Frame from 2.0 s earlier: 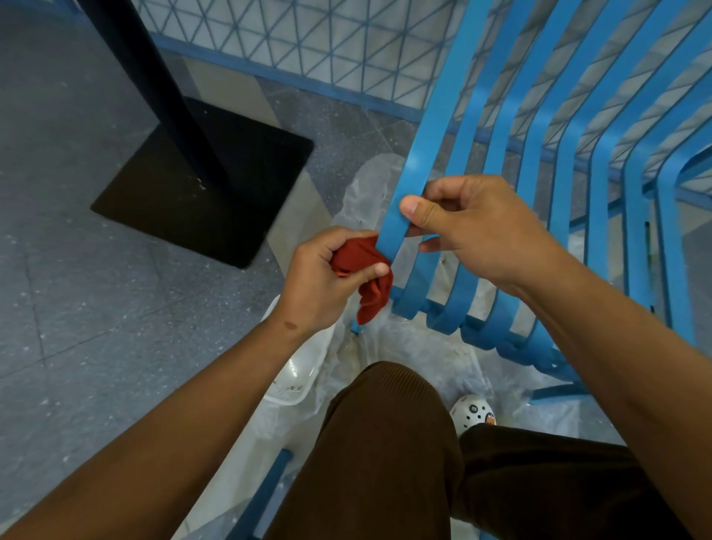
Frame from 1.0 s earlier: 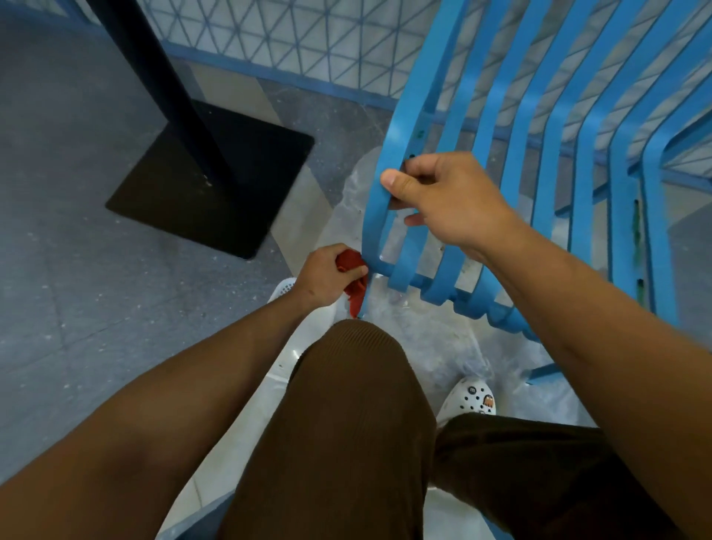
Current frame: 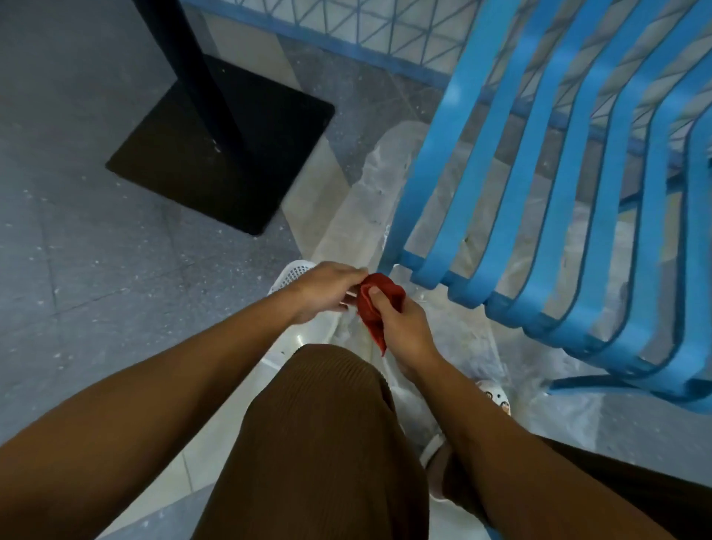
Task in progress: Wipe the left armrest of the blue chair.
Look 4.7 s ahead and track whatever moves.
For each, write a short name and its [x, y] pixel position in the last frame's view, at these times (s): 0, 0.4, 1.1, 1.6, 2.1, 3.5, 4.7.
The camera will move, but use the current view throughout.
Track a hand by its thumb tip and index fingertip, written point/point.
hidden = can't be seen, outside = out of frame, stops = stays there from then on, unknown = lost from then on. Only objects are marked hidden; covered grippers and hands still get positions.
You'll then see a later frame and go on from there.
red cloth: [378, 303] [378, 279] [376, 281] [376, 287] [369, 301] [364, 309] [365, 314]
left hand: [367, 270]/[373, 282] [402, 213]/[406, 199] [395, 239]/[400, 219] [395, 241]/[398, 221] [391, 251]/[394, 235] stops
right hand: [374, 289]/[377, 287] [379, 251]/[382, 272] [380, 259]/[389, 268] [382, 267]/[386, 277] [375, 282]/[377, 299] [365, 293]/[368, 310] [366, 305]/[365, 314]

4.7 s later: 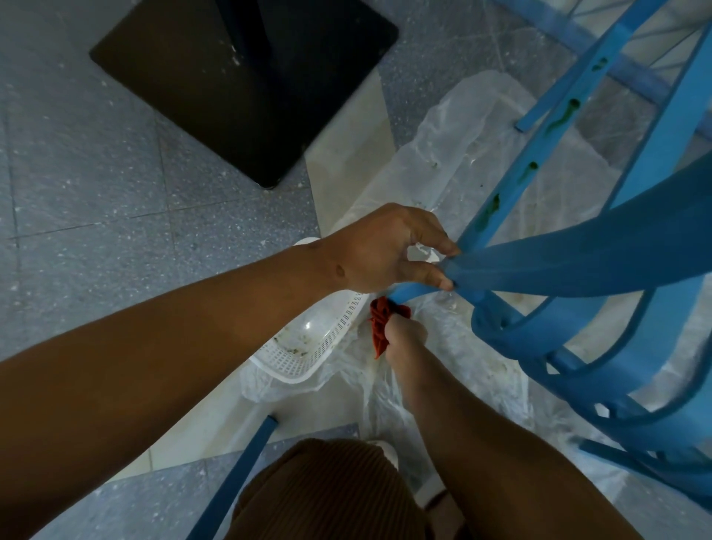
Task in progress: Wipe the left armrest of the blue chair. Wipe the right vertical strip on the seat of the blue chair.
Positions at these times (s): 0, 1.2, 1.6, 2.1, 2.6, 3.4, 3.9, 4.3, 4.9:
red cloth: [383, 320] [387, 344] [384, 318] [406, 306] [442, 324] outside hidden hidden hidden
left hand: [449, 280]/[461, 252] [448, 281]/[460, 253] [447, 280]/[457, 253] [437, 269]/[449, 259] [459, 284]/[480, 263] unknown
right hand: [387, 311]/[382, 319] [387, 334]/[383, 342] [392, 308]/[388, 321] [428, 295]/[421, 290] [508, 315]/[452, 289] unknown

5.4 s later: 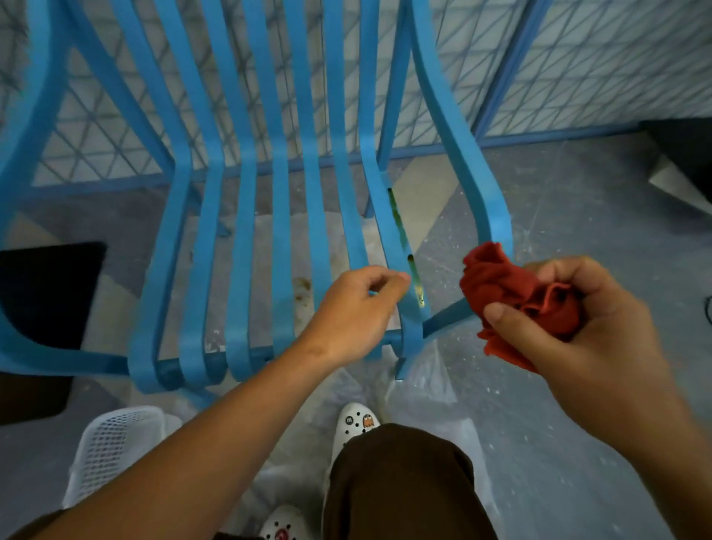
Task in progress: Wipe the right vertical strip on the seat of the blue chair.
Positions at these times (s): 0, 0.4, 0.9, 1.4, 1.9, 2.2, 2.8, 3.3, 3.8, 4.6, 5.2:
red cloth: [517, 302] [548, 282] [453, 290] [428, 296] [430, 302] [422, 289] [424, 291] [408, 243] [421, 281] [417, 273] [404, 226]
left hand: [405, 273]/[414, 287] [411, 281]/[404, 261] [411, 284]/[403, 265] [411, 285]/[400, 263] [412, 283]/[401, 262] [412, 283]/[401, 262] [412, 282]/[401, 262] [412, 283]/[401, 260] [412, 284]/[402, 261] [415, 280]/[403, 255] [398, 219]/[384, 185]
right hand: [502, 324]/[520, 294] [543, 279]/[541, 250] [445, 298]/[441, 283] [421, 299]/[419, 296] [424, 305]/[420, 301] [414, 293]/[413, 286] [413, 292]/[412, 286] [400, 246]/[405, 242] [412, 286]/[416, 280] [409, 278]/[412, 273] [399, 231]/[402, 229]

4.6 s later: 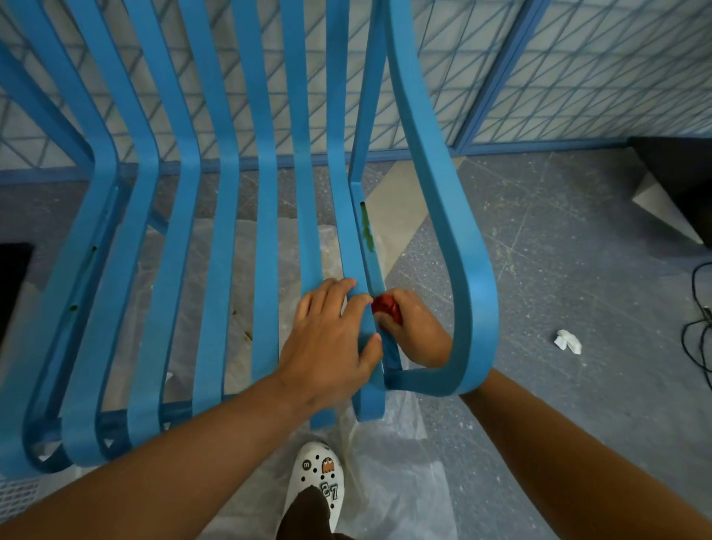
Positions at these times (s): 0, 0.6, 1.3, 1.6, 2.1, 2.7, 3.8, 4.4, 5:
red cloth: [385, 308] [375, 248] [373, 248] [367, 225] [372, 251] [366, 221] [374, 223] [357, 201] [365, 221]
left hand: [377, 332]/[367, 296] [364, 249]/[351, 204] [364, 244]/[350, 200] [364, 245]/[352, 200] [349, 249]/[351, 199] [350, 247]/[346, 194] stops
right hand: [376, 316]/[381, 307] [369, 255]/[373, 251] [368, 252]/[374, 251] [360, 228]/[367, 228] [364, 252]/[371, 251] [358, 223]/[363, 225] [377, 226]/[365, 215] [352, 200]/[342, 203] [354, 219]/[351, 212]

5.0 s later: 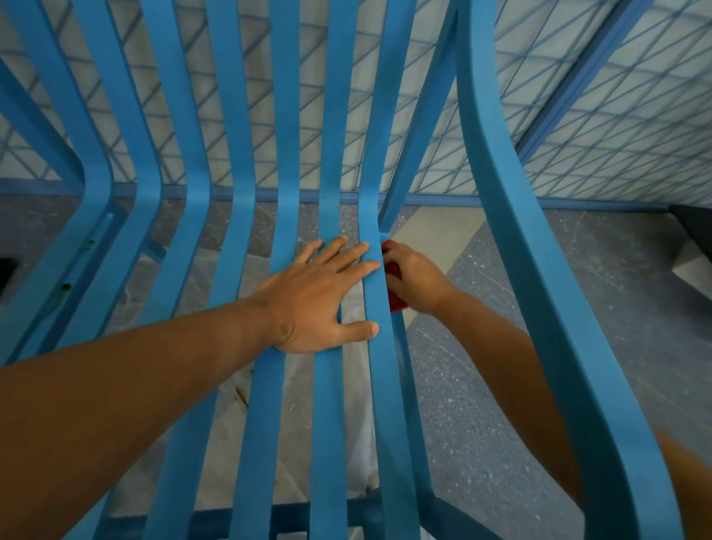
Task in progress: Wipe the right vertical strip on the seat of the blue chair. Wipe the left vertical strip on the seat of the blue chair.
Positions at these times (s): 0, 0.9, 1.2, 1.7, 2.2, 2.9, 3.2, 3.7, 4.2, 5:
red cloth: [393, 282] [392, 277] [388, 264] [391, 278] [401, 306] outside hidden hidden hidden hidden
left hand: [379, 325]/[379, 257] [379, 327]/[380, 258] [378, 326]/[379, 258] [378, 326]/[379, 258] [379, 327]/[377, 261] outside/[432, 504] unknown
right hand: [380, 278]/[377, 269] [386, 264]/[376, 264] [382, 253]/[371, 252] [385, 268]/[374, 267] [396, 299]/[386, 290] outside unknown

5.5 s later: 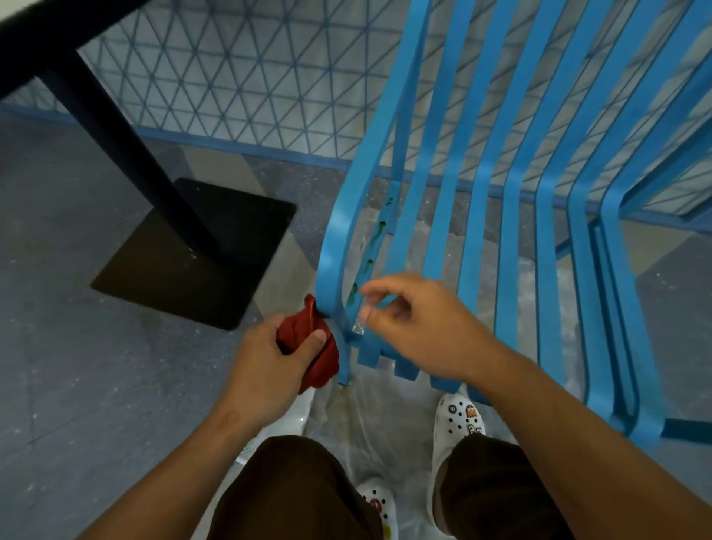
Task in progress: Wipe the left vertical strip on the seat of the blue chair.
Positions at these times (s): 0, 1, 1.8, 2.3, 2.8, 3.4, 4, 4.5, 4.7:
red cloth: [310, 344] [398, 283] [381, 295] [383, 257] [411, 213] [340, 278] [275, 281] [312, 284] [320, 289]
left hand: [323, 331]/[316, 315] [336, 332]/[326, 323] [342, 285]/[318, 234] [319, 273]/[315, 240] [319, 198]/[326, 184] [377, 310]/[361, 234] [291, 289]/[271, 255] [318, 287]/[315, 268] [328, 290]/[325, 274]
right hand: [361, 309]/[358, 286] [392, 280]/[380, 255] [377, 309]/[366, 292] [376, 259]/[369, 238] [397, 215]/[423, 192] [371, 254]/[345, 260] [327, 232]/[332, 192] [324, 233]/[323, 209] [320, 229]/[322, 211]

